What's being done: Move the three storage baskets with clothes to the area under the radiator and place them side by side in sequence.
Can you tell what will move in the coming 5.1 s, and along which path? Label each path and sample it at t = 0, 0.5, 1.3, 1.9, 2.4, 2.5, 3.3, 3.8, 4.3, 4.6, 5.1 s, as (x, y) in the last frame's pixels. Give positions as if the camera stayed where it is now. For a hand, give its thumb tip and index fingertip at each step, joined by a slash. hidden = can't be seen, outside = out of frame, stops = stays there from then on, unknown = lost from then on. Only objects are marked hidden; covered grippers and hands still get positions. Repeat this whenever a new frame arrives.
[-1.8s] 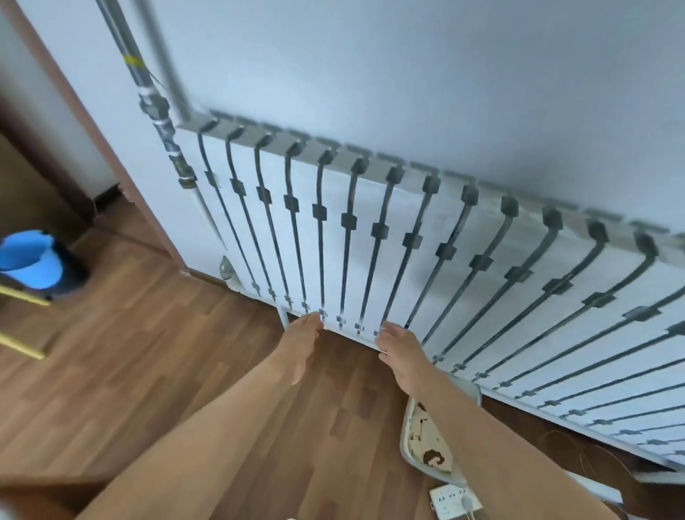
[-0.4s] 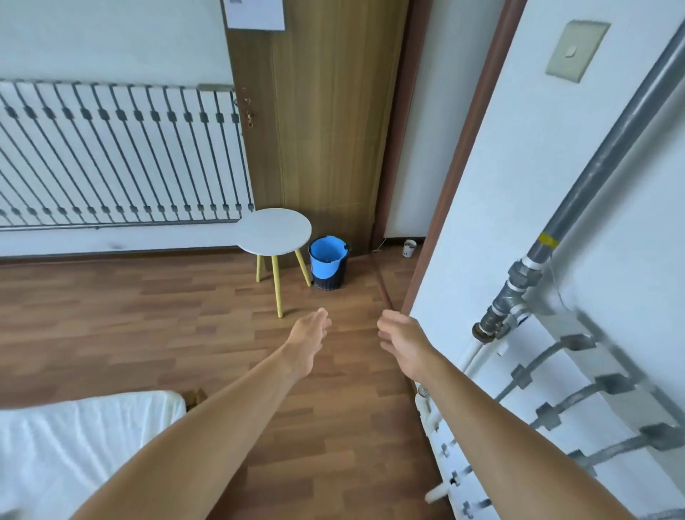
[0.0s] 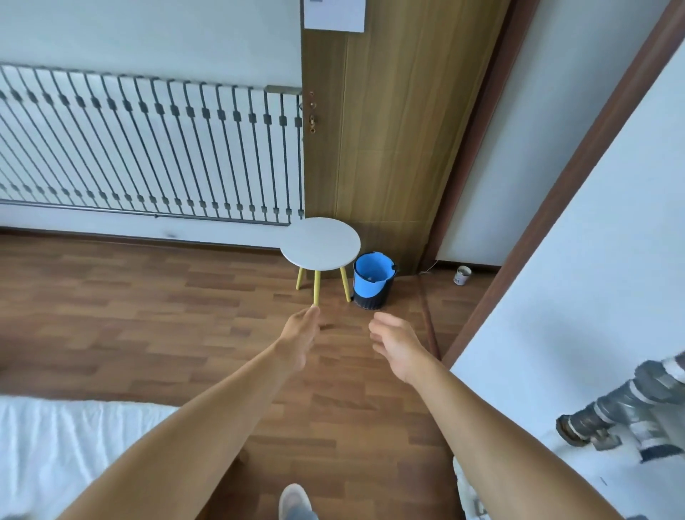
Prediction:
left hand: (315, 303)/(326, 310) (247, 230)/(256, 236) (180, 180)/(187, 186) (80, 178)/(88, 186) outside/(5, 185) outside outside outside outside outside outside
right hand: (368, 322)/(372, 312) (299, 233)/(300, 232) (221, 169)/(223, 171) (120, 167)/(122, 171) (45, 164)/(48, 169) (28, 162)/(31, 168) outside outside outside outside outside

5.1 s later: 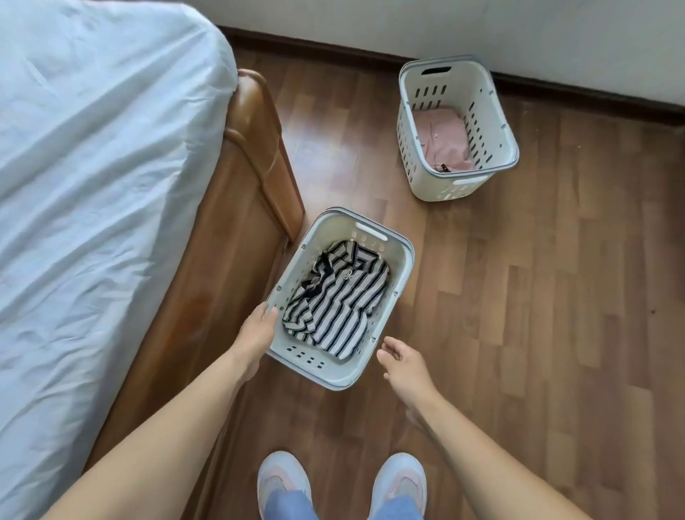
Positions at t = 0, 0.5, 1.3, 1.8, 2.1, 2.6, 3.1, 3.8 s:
white basket with striped garment: (337, 298) (345, 302) (356, 307) (354, 205) (295, 78) hidden hidden hidden
left hand: (275, 308)/(270, 302) (286, 328)/(277, 318) (293, 372)/(297, 351) (215, 361)/(219, 308) outside unknown
right hand: (382, 353)/(385, 337) (382, 353)/(400, 338) (411, 383)/(407, 358) (530, 365)/(489, 305) unknown

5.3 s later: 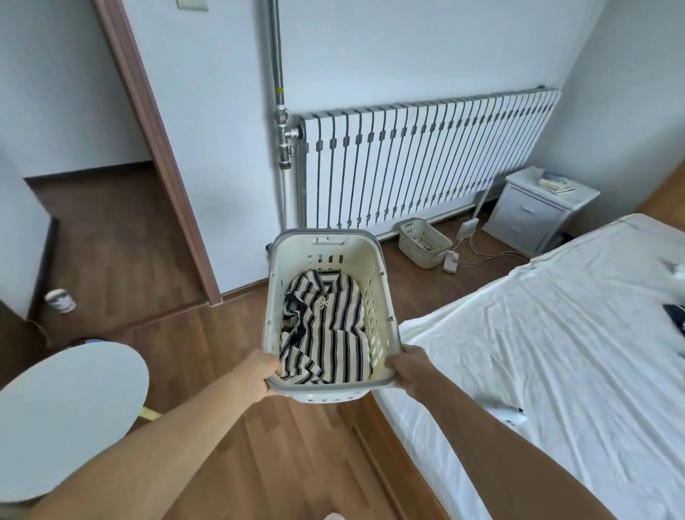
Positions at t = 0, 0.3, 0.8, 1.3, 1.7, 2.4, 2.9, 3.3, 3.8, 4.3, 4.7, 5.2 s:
white basket with striped garment: (330, 314) (333, 265) (333, 231) (337, 200) (375, 192) (432, 179) (462, 171) (452, 181) (434, 208) (412, 235) (404, 249) (400, 249)
left hand: (283, 374)/(277, 356) (296, 317)/(291, 304) (298, 259)/(297, 251) (305, 217)/(305, 214) (345, 202)/(345, 205) (408, 186)/(408, 191) (440, 182)/(442, 180) (440, 192)/(441, 188) (433, 218)/(430, 220) (412, 247)/(409, 248) (406, 263)/(401, 264) (402, 263)/(396, 265)
right hand: (388, 363)/(382, 352) (383, 304)/(378, 296) (369, 256)/(367, 251) (363, 223)/(363, 221) (396, 212)/(396, 211) (454, 195)/(455, 195) (484, 187)/(485, 187) (476, 192)/(474, 192) (458, 211)/(456, 211) (435, 238)/(433, 237) (426, 254)/(425, 254) (423, 256)/(422, 255)

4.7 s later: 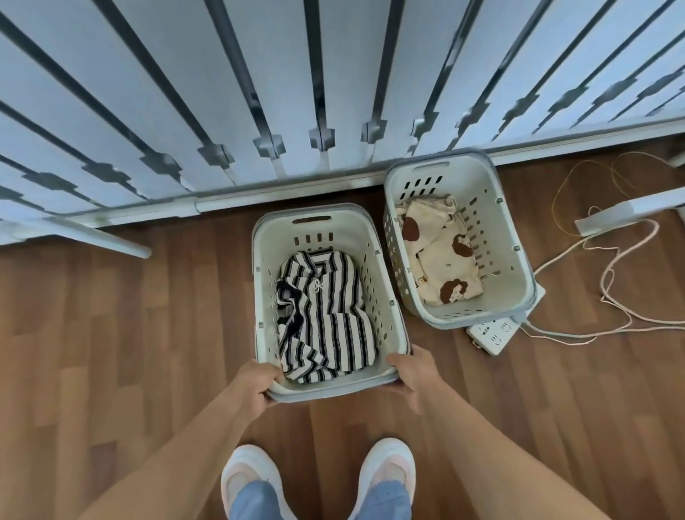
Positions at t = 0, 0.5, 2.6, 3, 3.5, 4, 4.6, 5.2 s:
white basket with striped garment: (325, 303) (335, 274) (309, 289) (309, 289) (309, 289) hidden hidden hidden
left hand: (281, 386)/(276, 369) (302, 342)/(293, 331) unknown
right hand: (388, 361)/(389, 349) (389, 339)/(390, 329) unknown

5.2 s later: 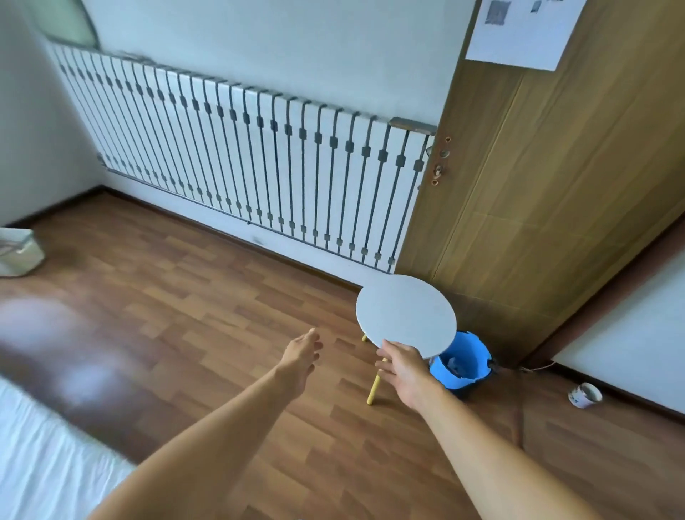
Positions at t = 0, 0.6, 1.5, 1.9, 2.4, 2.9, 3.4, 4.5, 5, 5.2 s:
left hand: (316, 330)/(325, 337) (259, 259)/(268, 267) (144, 205)/(156, 211) (64, 187)/(78, 189) (36, 164)/(49, 168) (1, 149)/(15, 155) outside outside outside outside
right hand: (383, 342)/(379, 346) (316, 255)/(315, 261) (193, 190)/(194, 198) (122, 171)/(126, 181) (82, 148)/(84, 156) (48, 132)/(52, 141) outside outside outside outside

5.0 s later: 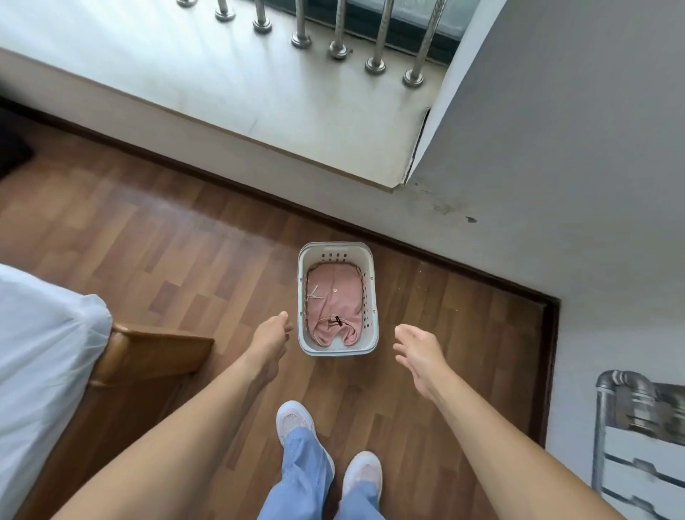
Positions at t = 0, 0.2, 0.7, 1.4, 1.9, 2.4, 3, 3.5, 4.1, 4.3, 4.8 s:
white basket with pink garment: (337, 298) (337, 298) (336, 301) (329, 300) (283, 249) (150, 240) outside outside hidden hidden hidden
left hand: (284, 314)/(291, 317) (292, 313)/(297, 313) (311, 326)/(298, 323) (295, 345)/(300, 328) (226, 342)/(228, 309) (76, 437)/(80, 388) outside unknown
right hand: (398, 333)/(395, 341) (387, 323)/(393, 329) (373, 329)/(383, 323) (377, 335)/(371, 323) (360, 295)/(347, 277) (275, 300)/(254, 288) outside outside unknown

